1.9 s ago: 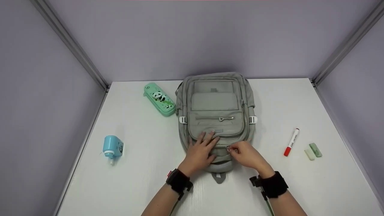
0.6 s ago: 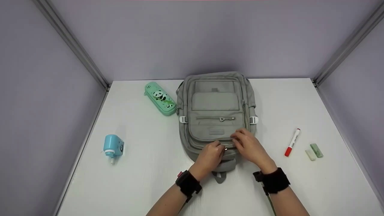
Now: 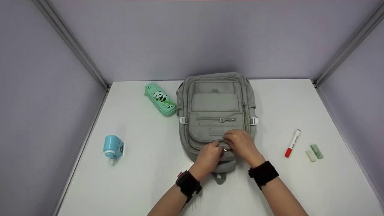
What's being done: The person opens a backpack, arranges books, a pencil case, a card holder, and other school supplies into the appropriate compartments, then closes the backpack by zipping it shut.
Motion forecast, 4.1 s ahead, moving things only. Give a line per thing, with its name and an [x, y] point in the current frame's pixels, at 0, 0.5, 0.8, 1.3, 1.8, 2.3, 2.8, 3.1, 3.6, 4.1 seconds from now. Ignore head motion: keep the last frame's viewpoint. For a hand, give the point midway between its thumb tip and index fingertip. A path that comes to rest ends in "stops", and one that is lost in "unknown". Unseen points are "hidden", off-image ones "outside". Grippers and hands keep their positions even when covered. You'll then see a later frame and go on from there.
left hand: [220, 151] [215, 149] [207, 148] [195, 147] [184, 140] [186, 136] [183, 133] [180, 124] [180, 114] [178, 108]
right hand: [223, 139] [224, 135] [224, 134] [226, 132] [226, 133] [219, 137] [210, 135] stops

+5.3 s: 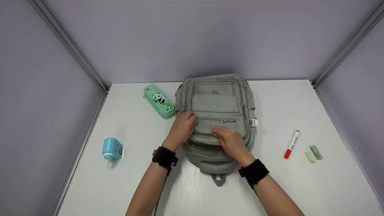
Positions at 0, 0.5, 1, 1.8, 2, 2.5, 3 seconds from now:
left hand: [196, 119] [206, 134] [210, 134] [204, 124] [204, 123] [197, 116] [168, 113]
right hand: [211, 133] [210, 133] [211, 134] [232, 130] [231, 127] [233, 112] [233, 102]

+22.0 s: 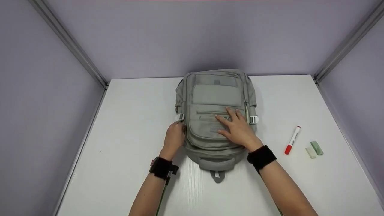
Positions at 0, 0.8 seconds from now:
left hand: [183, 127] [183, 143]

